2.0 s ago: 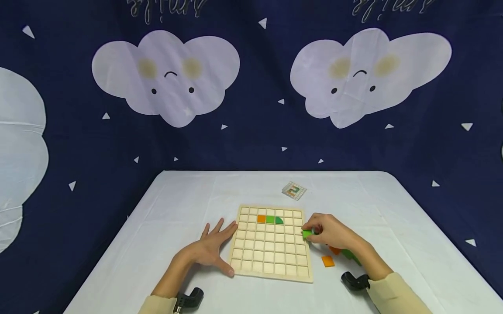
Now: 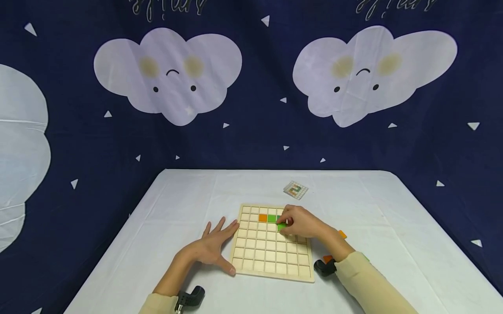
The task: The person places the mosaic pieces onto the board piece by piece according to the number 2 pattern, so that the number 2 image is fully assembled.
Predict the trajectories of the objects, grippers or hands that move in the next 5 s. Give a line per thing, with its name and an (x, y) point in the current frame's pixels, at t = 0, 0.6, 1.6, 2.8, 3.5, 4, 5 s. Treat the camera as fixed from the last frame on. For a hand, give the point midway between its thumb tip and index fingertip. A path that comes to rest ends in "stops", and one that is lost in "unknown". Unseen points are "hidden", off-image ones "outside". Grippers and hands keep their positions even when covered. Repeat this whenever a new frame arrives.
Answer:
right hand: (279, 230) (280, 228) (302, 222) (331, 227) (338, 231) (337, 235) (326, 233)

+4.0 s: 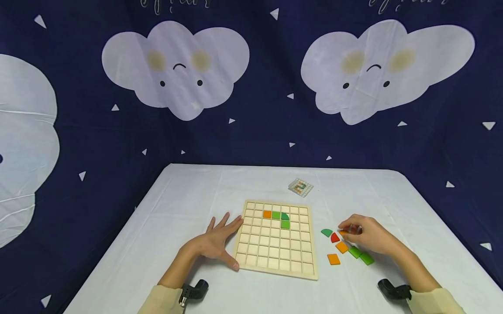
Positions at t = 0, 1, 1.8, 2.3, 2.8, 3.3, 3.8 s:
right hand: (342, 233) (331, 231) (323, 236) (321, 237) stops

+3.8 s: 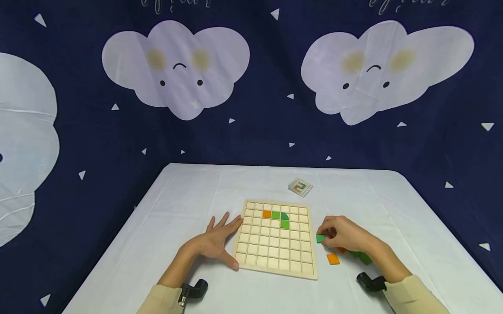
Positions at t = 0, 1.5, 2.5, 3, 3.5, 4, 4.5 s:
dark green quarter-circle tile: (321, 238) (294, 229) (286, 233) stops
right hand: (320, 240) (295, 231) (286, 235) (284, 234) (285, 233) (297, 224) (312, 223)

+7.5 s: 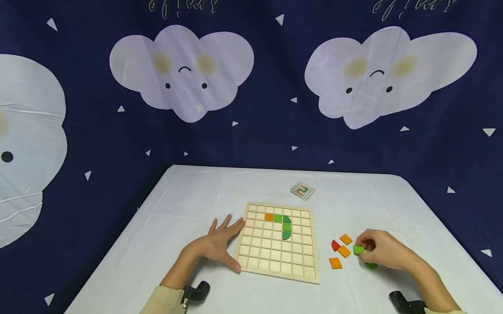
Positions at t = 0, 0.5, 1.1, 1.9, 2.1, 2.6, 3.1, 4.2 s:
light green square tile: (358, 250) (355, 245) (340, 239) (324, 234) (320, 232) (309, 228) (303, 227) (285, 230)
right hand: (360, 253) (355, 247) (341, 241) (324, 236) (320, 235) (309, 230) (303, 229) (283, 232)

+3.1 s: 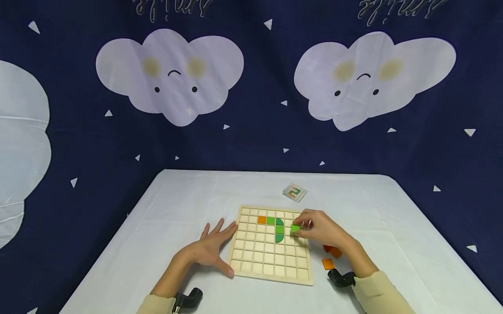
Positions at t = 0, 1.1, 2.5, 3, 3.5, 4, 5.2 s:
light green square tile: (296, 229) (278, 233) (271, 237) stops
right hand: (295, 231) (276, 235) (271, 240) (283, 231) (294, 233) (304, 236) (318, 246)

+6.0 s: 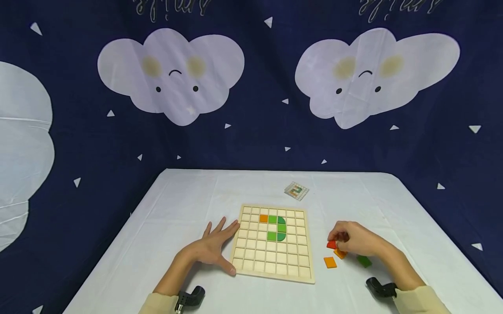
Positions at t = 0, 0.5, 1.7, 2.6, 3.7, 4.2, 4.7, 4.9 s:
red quarter-circle tile: (332, 245) (325, 243) (316, 239) (296, 233) (286, 230) (282, 228) (275, 228) (272, 229)
right hand: (333, 244) (327, 244) (316, 242) (297, 237) (286, 231) (283, 231) (275, 230) (272, 232)

